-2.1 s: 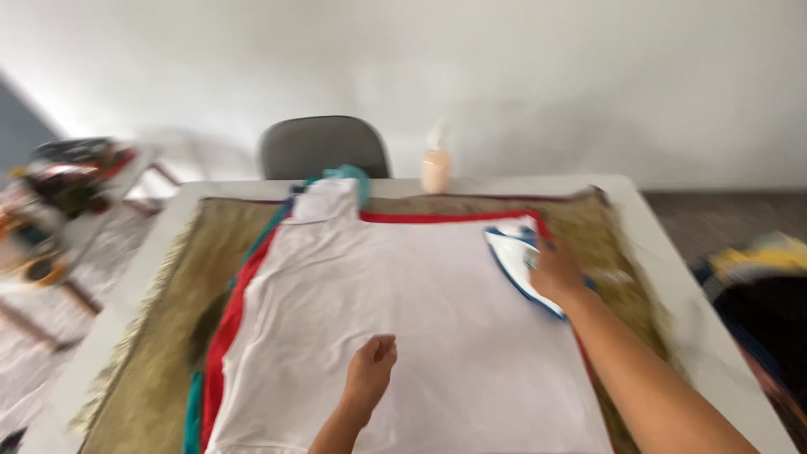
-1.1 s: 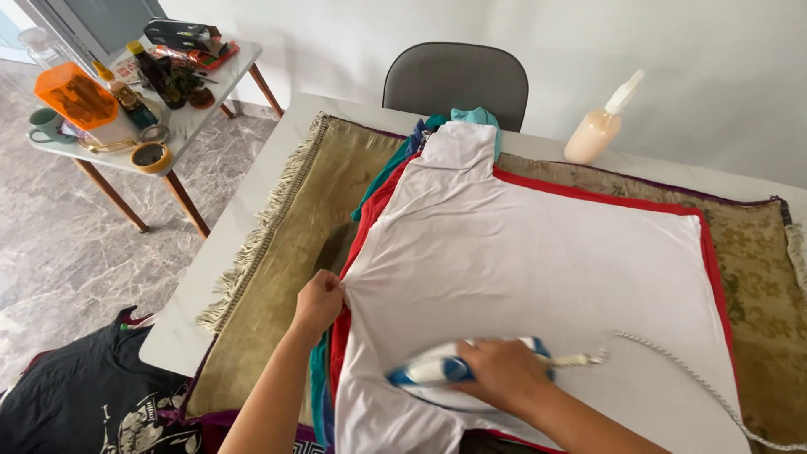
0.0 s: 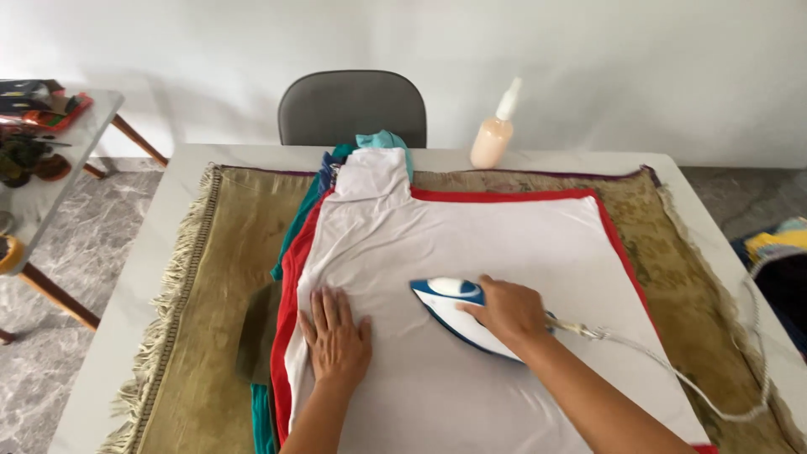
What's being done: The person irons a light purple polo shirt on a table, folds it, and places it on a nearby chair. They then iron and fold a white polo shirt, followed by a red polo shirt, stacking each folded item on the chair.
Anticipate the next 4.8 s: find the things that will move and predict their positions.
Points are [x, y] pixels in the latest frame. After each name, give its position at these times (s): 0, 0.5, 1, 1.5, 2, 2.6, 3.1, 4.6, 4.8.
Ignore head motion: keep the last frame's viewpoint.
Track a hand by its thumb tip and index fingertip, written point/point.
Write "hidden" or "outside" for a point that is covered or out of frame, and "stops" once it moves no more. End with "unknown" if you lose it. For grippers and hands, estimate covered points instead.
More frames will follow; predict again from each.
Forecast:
blue and white steam iron: [477, 315] [385, 240] [592, 239] [598, 270] [609, 272] [734, 232] [701, 251] [692, 244] [692, 244]
left hand: [367, 318]/[338, 291] [370, 307]/[334, 278] [480, 292]/[461, 259] [492, 287]/[474, 252] [491, 287]/[473, 254] [486, 293]/[469, 259] [485, 314]/[472, 281] [312, 437]/[303, 432] [313, 424]/[289, 411]
right hand: [458, 309]/[483, 293] [370, 238]/[385, 221] [578, 230]/[605, 242] [593, 273]/[611, 247] [597, 273]/[613, 252] [746, 243]/[747, 251] [690, 284]/[714, 278] [653, 418]/[651, 414] [649, 409]/[658, 393]

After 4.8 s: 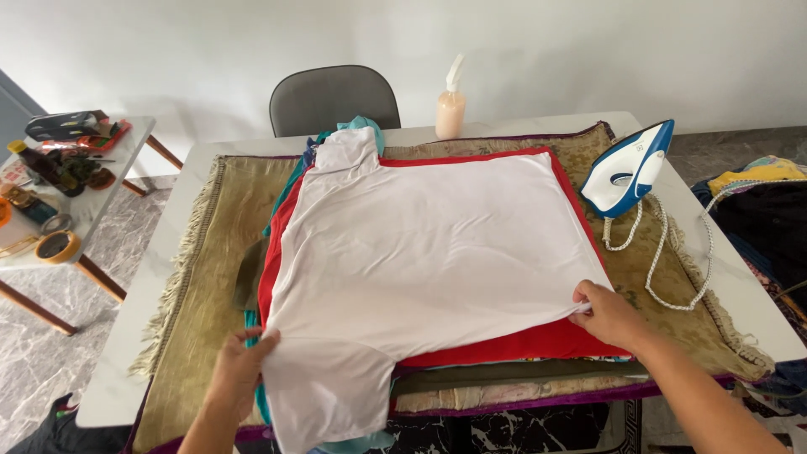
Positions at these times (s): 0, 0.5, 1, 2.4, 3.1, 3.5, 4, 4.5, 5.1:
white short-sleeved shirt: [422, 259] [423, 222] [423, 227] [408, 238] [413, 221] [412, 233] [406, 252] [421, 252] [402, 238]
left hand: [275, 334]/[261, 332] [279, 222]/[261, 224] [293, 227]/[276, 216] [273, 272]/[265, 262] [302, 186]/[300, 192] [273, 225]/[272, 216] [289, 291]/[284, 282] [354, 262]/[347, 238] [458, 240]/[445, 214]
right hand: [570, 315]/[578, 301] [545, 215]/[541, 211] [382, 255]/[380, 244] [537, 234]/[539, 225] [507, 173]/[506, 166] [538, 190]/[543, 182] [556, 242]/[557, 235] [544, 275]/[564, 280] [512, 212]/[518, 214]

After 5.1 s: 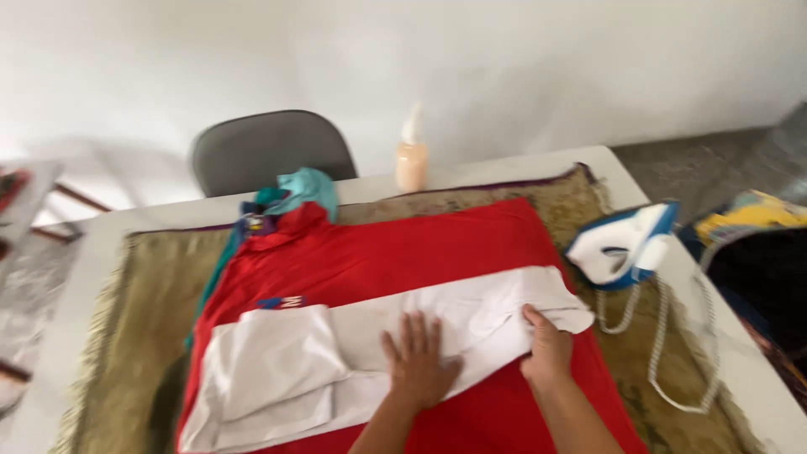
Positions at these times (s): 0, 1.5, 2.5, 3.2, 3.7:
white short-sleeved shirt: [391, 353] outside outside outside outside
left hand: [461, 352]/[444, 311] [417, 366]/[459, 354] outside outside outside
right hand: [525, 303]/[530, 299] outside outside outside outside

